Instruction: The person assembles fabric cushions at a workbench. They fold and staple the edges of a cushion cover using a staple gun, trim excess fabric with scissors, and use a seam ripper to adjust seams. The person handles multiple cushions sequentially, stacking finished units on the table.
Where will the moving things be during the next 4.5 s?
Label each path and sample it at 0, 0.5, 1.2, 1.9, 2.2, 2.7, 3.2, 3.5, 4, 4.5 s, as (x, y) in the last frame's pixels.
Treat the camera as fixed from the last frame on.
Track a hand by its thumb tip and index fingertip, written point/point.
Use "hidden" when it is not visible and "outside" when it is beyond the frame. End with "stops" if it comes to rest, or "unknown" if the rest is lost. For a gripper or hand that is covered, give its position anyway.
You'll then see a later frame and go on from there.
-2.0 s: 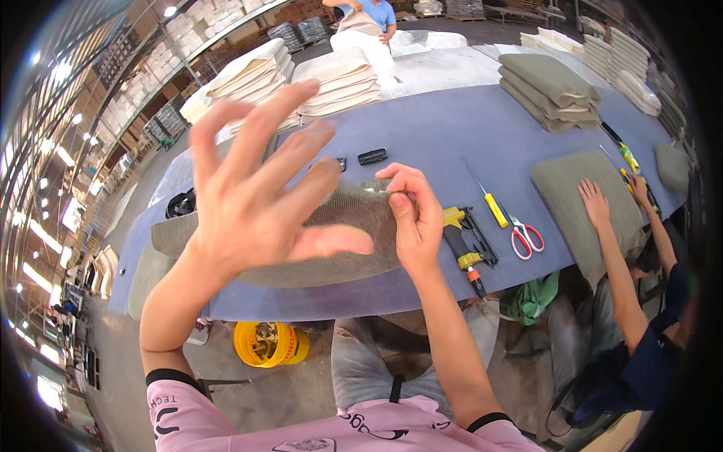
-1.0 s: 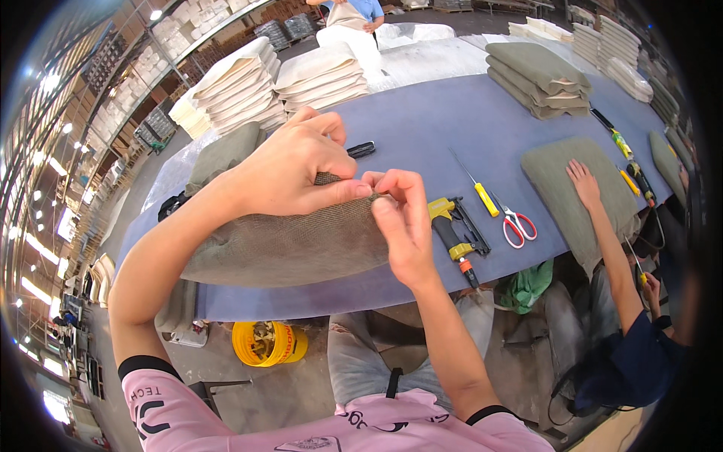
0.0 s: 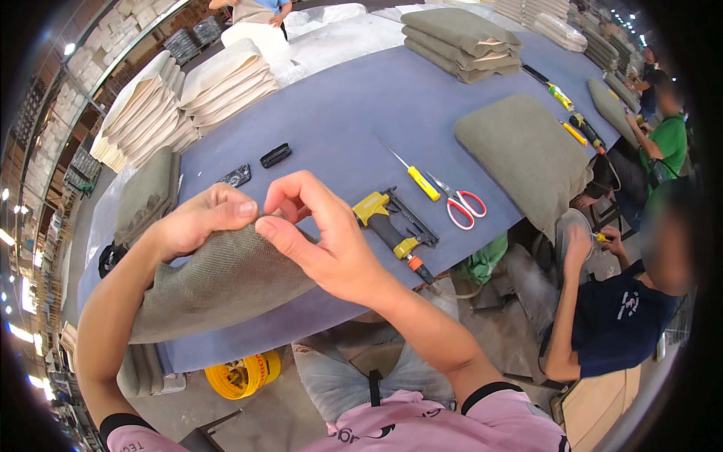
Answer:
olive green fabric cushion: (224, 280) (203, 270) (206, 257) (219, 266) (223, 272) (218, 276) (223, 272) (223, 277) (224, 285) (231, 275)
yellow and blue handled screwdriver: (416, 175) (405, 170) (306, 166) outside (155, 13) (196, 183) hidden outside (181, 148) outside
left hand: (260, 208)/(229, 235) (271, 192)/(234, 219) (269, 165)/(275, 195) (279, 161)/(296, 183) (283, 175)/(306, 189) (280, 179)/(297, 207) (286, 184)/(309, 191) (289, 184)/(311, 196) (284, 194)/(308, 208) (289, 190)/(317, 193)
right hand: (270, 221)/(277, 197) (402, 167)/(414, 163) (289, 187)/(299, 151) (210, 10)/(218, 16) outside outside/(181, 12) unknown

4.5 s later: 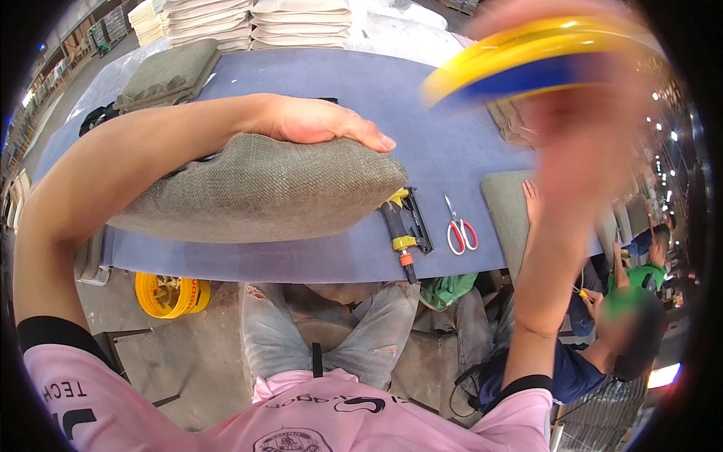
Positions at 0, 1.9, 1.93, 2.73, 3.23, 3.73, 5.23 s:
olive green fabric cushion: (265, 190) (337, 296) (335, 297) (264, 264) (261, 256) (272, 254) (266, 269)
yellow and blue handled screwdriver: (559, 54) (408, 229) (413, 226) (436, 207) stops
yellow and black pneumatic staple gun: (403, 224) (403, 224) (403, 224) (408, 219) (376, 292) (376, 299) (401, 224)
left hand: (381, 144)/(383, 159) (365, 322)/(326, 310) (368, 327)/(334, 315) (359, 255)/(340, 258) (358, 253)/(346, 254) (366, 252)/(354, 255) (165, 229)/(160, 228)
right hand: (598, 57)/(569, 47) (400, 234)/(403, 246) (406, 231)/(411, 243) (403, 247)/(415, 222) (375, 304)/(382, 287) (369, 310)/(382, 286) (369, 239)/(363, 230)

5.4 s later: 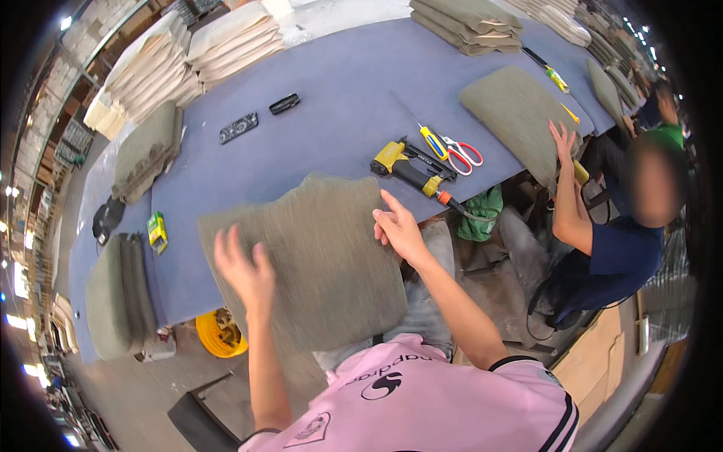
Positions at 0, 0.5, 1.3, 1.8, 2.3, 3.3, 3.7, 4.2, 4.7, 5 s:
yellow and blue handled screwdriver: (426, 133) (425, 130) (410, 135) (416, 143) (357, 128) (347, 132) (359, 123) (338, 131) (355, 127) (348, 134)
left hand: (259, 247)/(239, 230) (345, 188)/(340, 180) (340, 187)/(334, 186) (342, 187)/(337, 176) (342, 187)/(342, 184) (339, 183)/(338, 188) stops
right hand: (376, 211)/(377, 196) (427, 147)/(434, 137) (393, 148)/(404, 136) (401, 153)/(412, 144) (352, 125)/(353, 129) (346, 119)/(348, 127) (350, 128)/(351, 135) (332, 142)/(341, 149) (349, 129)/(360, 132) (352, 130)/(359, 131)

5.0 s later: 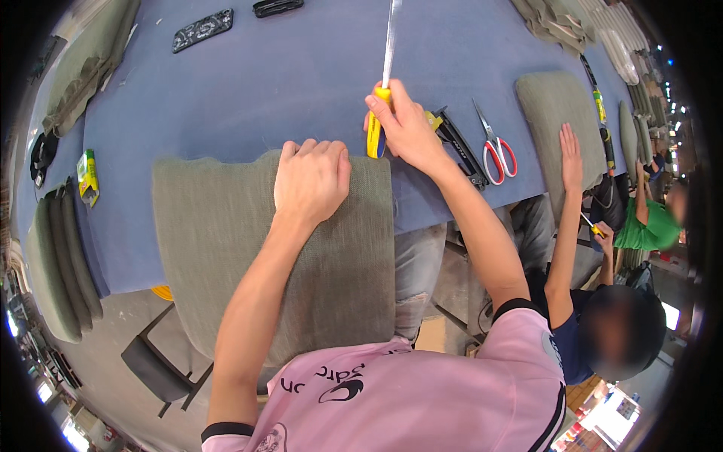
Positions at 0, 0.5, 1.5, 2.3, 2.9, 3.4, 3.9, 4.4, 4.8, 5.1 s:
yellow and blue handled screwdriver: (382, 96) (382, 101) (408, 112) (446, 150) (423, 90) (407, 73) (391, 71) (377, 72) (363, 99) (365, 88)
right hand: (383, 82)/(390, 84) (388, 84)/(390, 87) (413, 104)/(414, 107) (435, 146)/(436, 140) (412, 91)/(411, 90) (383, 87)/(386, 90) (387, 66)/(386, 71) (368, 74)/(366, 78) (369, 86)/(368, 88) (362, 91)/(361, 89)

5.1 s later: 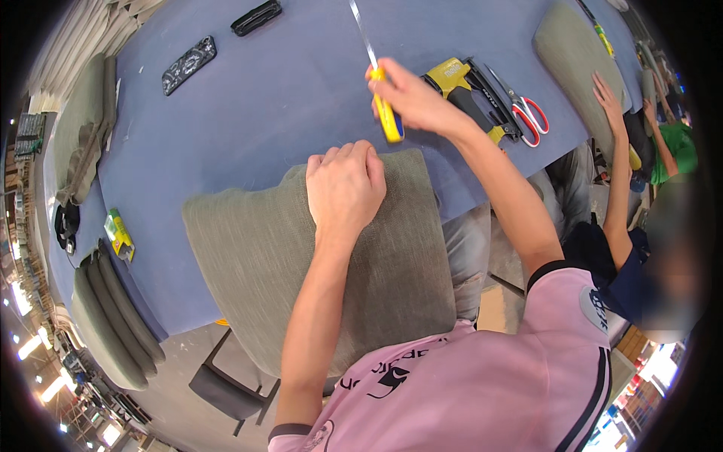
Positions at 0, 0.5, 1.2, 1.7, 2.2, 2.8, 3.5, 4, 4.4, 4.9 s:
olive green fabric cushion: (322, 262) (323, 263) (328, 262) (327, 264) (349, 273) (365, 255) (365, 255) (365, 255) (361, 260) (545, 417)
yellow and blue handled screwdriver: (378, 79) (376, 75) (417, 73) (485, 113) (467, 97) (516, 109) stops
left hand: (370, 151)/(369, 157) (368, 153)/(366, 160) (369, 151)/(367, 159) (368, 150)/(366, 159) (363, 152)/(358, 155) (353, 130)/(355, 123) (294, 57)/(300, 56) (266, 76)/(267, 64) (202, 277)/(183, 261) (92, 330)/(70, 313)
right hand: (374, 82)/(373, 79) (370, 83)/(363, 78) (411, 81)/(411, 72) (463, 110)/(465, 101) (454, 117)/(466, 98) (454, 164)/(469, 141) (275, 305)/(268, 281) (294, 323)/(277, 297) (415, 252)/(414, 225) (591, 263)/(618, 181)

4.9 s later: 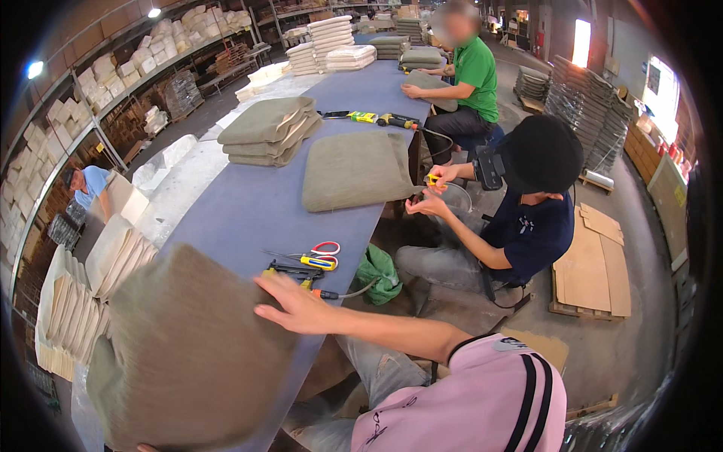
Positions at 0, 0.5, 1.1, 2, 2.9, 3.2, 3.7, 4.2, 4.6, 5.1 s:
olive green fabric cushion: (194, 350) (184, 331) (179, 344) (174, 348) (182, 350) (179, 346) (181, 345) (186, 351) (177, 410) (200, 434)
left hand: (144, 443)/(131, 448) (160, 410)/(138, 420) (181, 444)/(163, 432) (187, 446)/(175, 444) (182, 449)/(172, 440) (189, 448)/(178, 439) (190, 448)/(181, 441) outside (174, 440)/(167, 441) (199, 448)/(184, 424)
right hand: (255, 315)/(252, 280) outside (186, 436)/(163, 417) (176, 440)/(172, 436) (180, 438)/(174, 427) (184, 437)/(178, 426) (183, 447)/(175, 430) outside (157, 440)/(166, 425) (176, 441)/(181, 430)

